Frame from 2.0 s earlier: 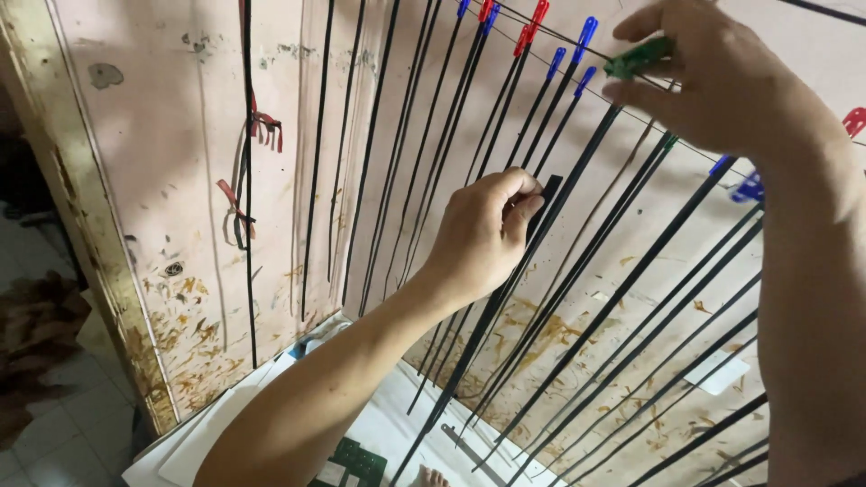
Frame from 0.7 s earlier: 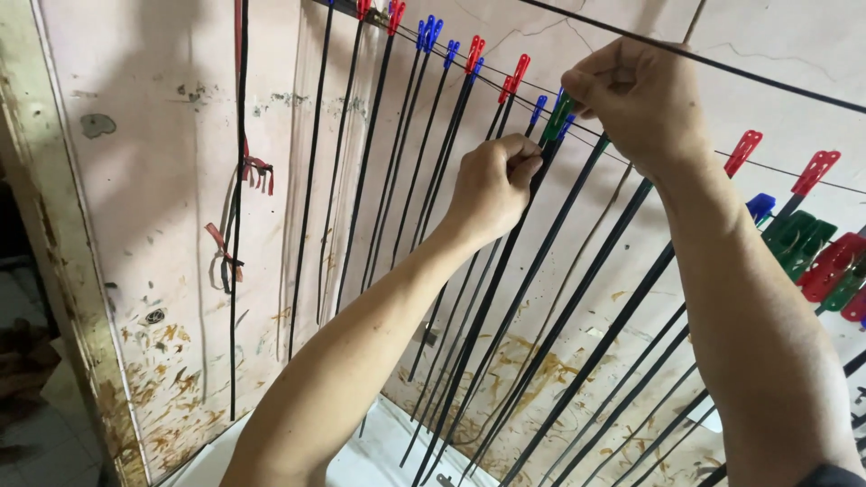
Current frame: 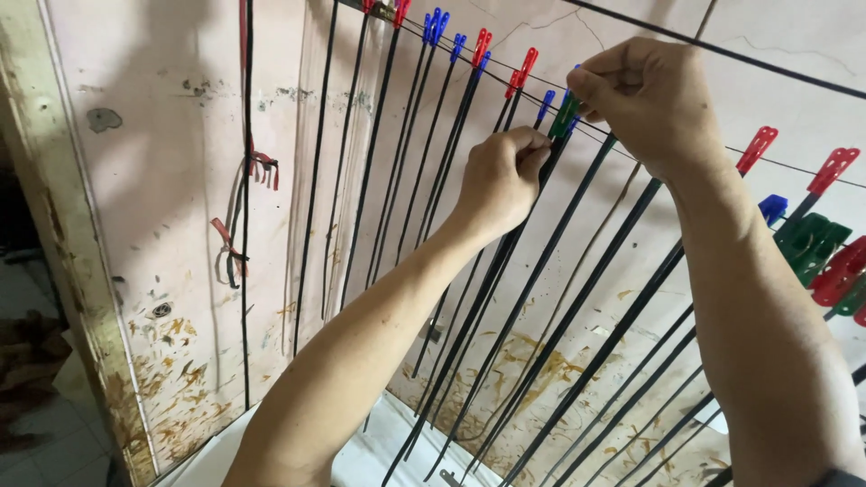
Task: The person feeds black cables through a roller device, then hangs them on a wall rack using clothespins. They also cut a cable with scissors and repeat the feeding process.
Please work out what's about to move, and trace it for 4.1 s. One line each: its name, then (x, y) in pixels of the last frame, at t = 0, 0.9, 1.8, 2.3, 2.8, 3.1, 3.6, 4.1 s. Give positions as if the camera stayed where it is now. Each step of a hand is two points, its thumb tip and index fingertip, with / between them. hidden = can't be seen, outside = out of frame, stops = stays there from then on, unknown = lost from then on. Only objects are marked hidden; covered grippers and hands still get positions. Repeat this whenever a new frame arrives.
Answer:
green clothespin: (563, 116) (436, 39) hidden hidden hidden hidden hidden hidden
long flat black cable: (478, 311) (381, 269) (287, 184) (260, 180) (260, 180) (236, 204) stops
left hand: (545, 153)/(549, 153) (400, 201)/(402, 198) (299, 186)/(304, 199) (269, 196)/(276, 206) (275, 224)/(279, 223) (303, 315)/(320, 311) outside outside
right hand: (568, 79)/(578, 80) (433, 4)/(444, 30) unknown

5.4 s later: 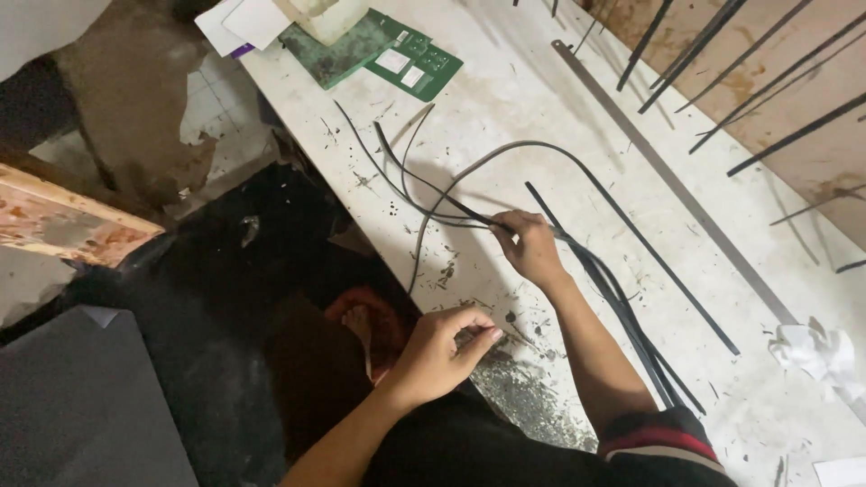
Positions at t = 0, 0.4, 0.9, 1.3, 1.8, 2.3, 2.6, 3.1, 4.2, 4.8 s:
long flat black cable: (575, 249) (604, 318) (620, 469) outside outside outside outside outside outside outside
left hand: (498, 334)/(495, 335) (549, 398)/(547, 392) outside outside outside outside outside outside outside outside
right hand: (489, 227)/(488, 221) (567, 312)/(562, 294) (603, 485)/(606, 466) outside outside outside outside outside outside outside

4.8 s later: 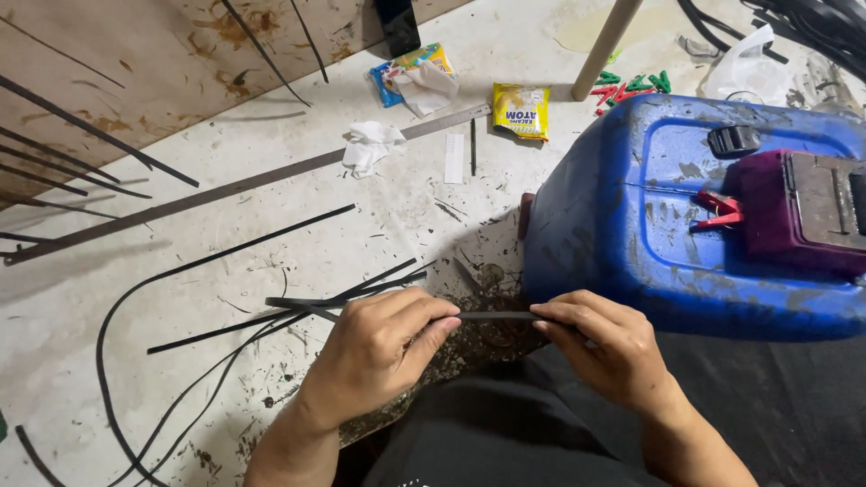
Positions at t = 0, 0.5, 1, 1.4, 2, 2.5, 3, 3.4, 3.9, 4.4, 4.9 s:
long flat black cable: (487, 315) (483, 315) (512, 321) (518, 318) (540, 323) (536, 317) (541, 319) (548, 323) (563, 339) (574, 337) (568, 326)
left hand: (458, 325)/(457, 313) (454, 318)/(451, 319) (498, 331)/(495, 320) (483, 324)/(487, 317) (524, 329)/(528, 316) (512, 323)/(509, 312) (508, 324)/(505, 321) (517, 332)/(513, 318) (535, 337)/(538, 330) (553, 337)/(548, 337) (520, 329)/(515, 322)
right hand: (538, 325)/(537, 310) (531, 330)/(528, 316) (542, 327)/(552, 319) (569, 325)/(581, 321) (556, 336)/(565, 318) (586, 331)/(581, 322) (597, 329)/(583, 323) (600, 334)/(587, 322) (622, 347)/(619, 344) (607, 338)/(608, 338) (649, 329)/(649, 329)

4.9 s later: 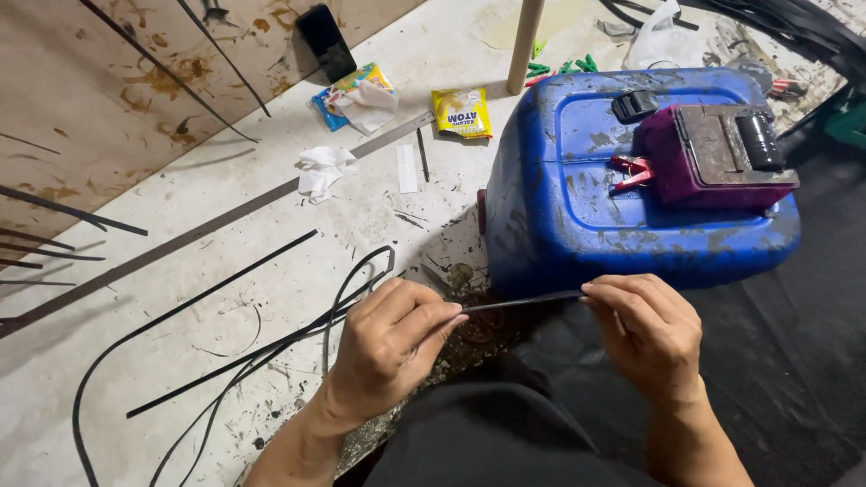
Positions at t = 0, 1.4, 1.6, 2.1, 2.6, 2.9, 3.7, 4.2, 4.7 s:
long flat black cable: (511, 303) (507, 306) (503, 307) (503, 301) (496, 299) (492, 312) (484, 303) stops
left hand: (464, 314)/(456, 308) (463, 314)/(456, 309) (456, 312)/(448, 311) (463, 313)/(450, 308) (461, 312)/(452, 302) (472, 315)/(465, 301) (441, 304)/(450, 307) (453, 305)/(459, 303) (444, 311)/(452, 304)
right hand: (589, 293)/(589, 292) (559, 302)/(561, 299) (558, 302)/(562, 297) (558, 300)/(560, 297) (548, 313)/(542, 300) (521, 321)/(516, 305) (529, 301)/(519, 309) (516, 306)/(502, 304) (516, 314)/(513, 303)

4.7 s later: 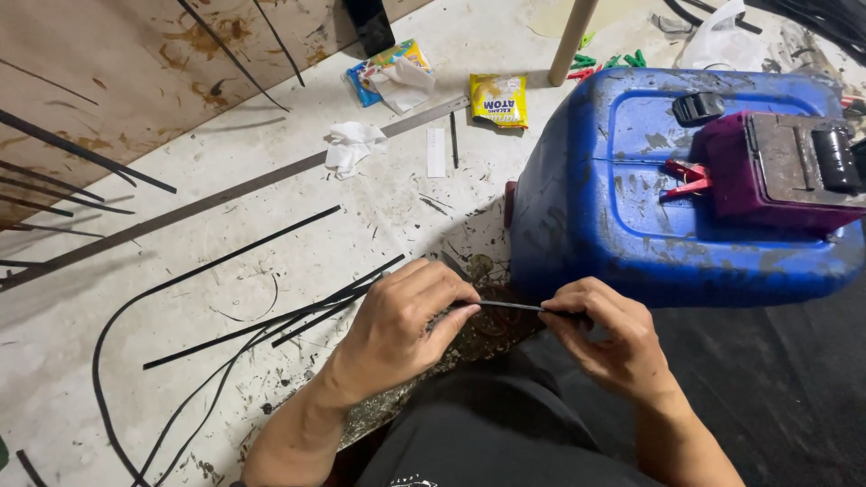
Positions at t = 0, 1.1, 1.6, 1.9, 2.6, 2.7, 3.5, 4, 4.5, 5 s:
long flat black cable: (509, 306) (465, 283) (431, 276) (422, 278) (395, 284) (399, 285) (419, 285) stops
orange-handled scissors: (457, 269) (457, 269) (465, 276) (479, 287) (486, 333) (491, 342) (489, 358) (490, 352) stops
left hand: (472, 305)/(480, 298) (474, 289)/(475, 288) (449, 288)/(454, 288) (441, 290)/(444, 289) (415, 311)/(416, 307) (417, 311)/(417, 309) (431, 304)/(429, 306) stops
right hand: (544, 315)/(542, 304) (513, 319)/(514, 307) (489, 300)/(489, 292) (484, 321)/(490, 289) (480, 357)/(474, 336) (489, 366)/(478, 347) (485, 378)/(469, 340) (488, 376)/(471, 332) stops

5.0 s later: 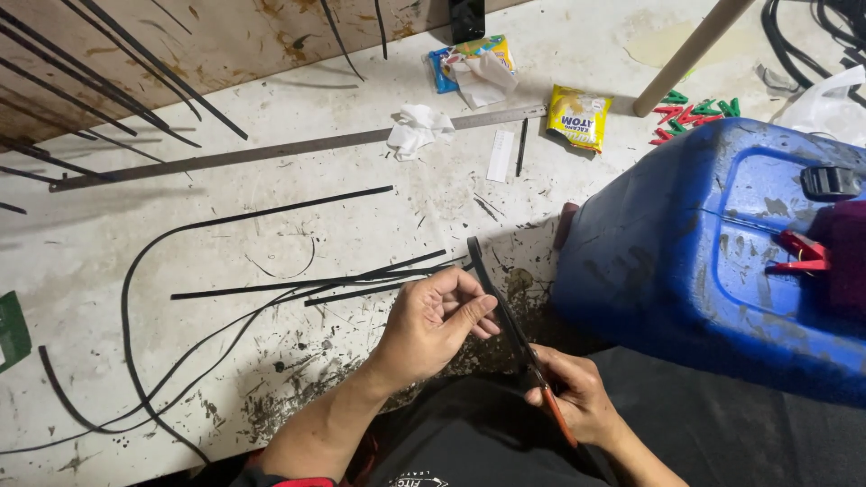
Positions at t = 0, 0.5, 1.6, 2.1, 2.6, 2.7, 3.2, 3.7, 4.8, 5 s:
long flat black cable: (487, 284) (492, 287) (468, 274) (465, 274) (519, 309) (535, 316) (556, 333) (558, 338) (547, 330) (546, 323)
orange-handled scissors: (536, 371) (538, 372) (533, 316) (509, 291) (514, 284) stops
left hand: (495, 309)/(489, 309) (498, 310)/(493, 310) (475, 285)/(476, 286) (476, 296)/(473, 290) (516, 304)/(525, 282) (519, 315)/(528, 304) (533, 336)/(537, 322) (517, 338)/(523, 331) (531, 331)/(527, 324) (511, 329)/(508, 315)
right hand: (528, 397)/(518, 344) (529, 394)/(516, 348) (524, 319)/(522, 303) (508, 306)/(517, 294) (539, 330)/(520, 319) (565, 338)/(547, 322) (592, 344)/(583, 327) (595, 348)/(596, 330) (570, 341)/(568, 322) (588, 337)/(585, 321)

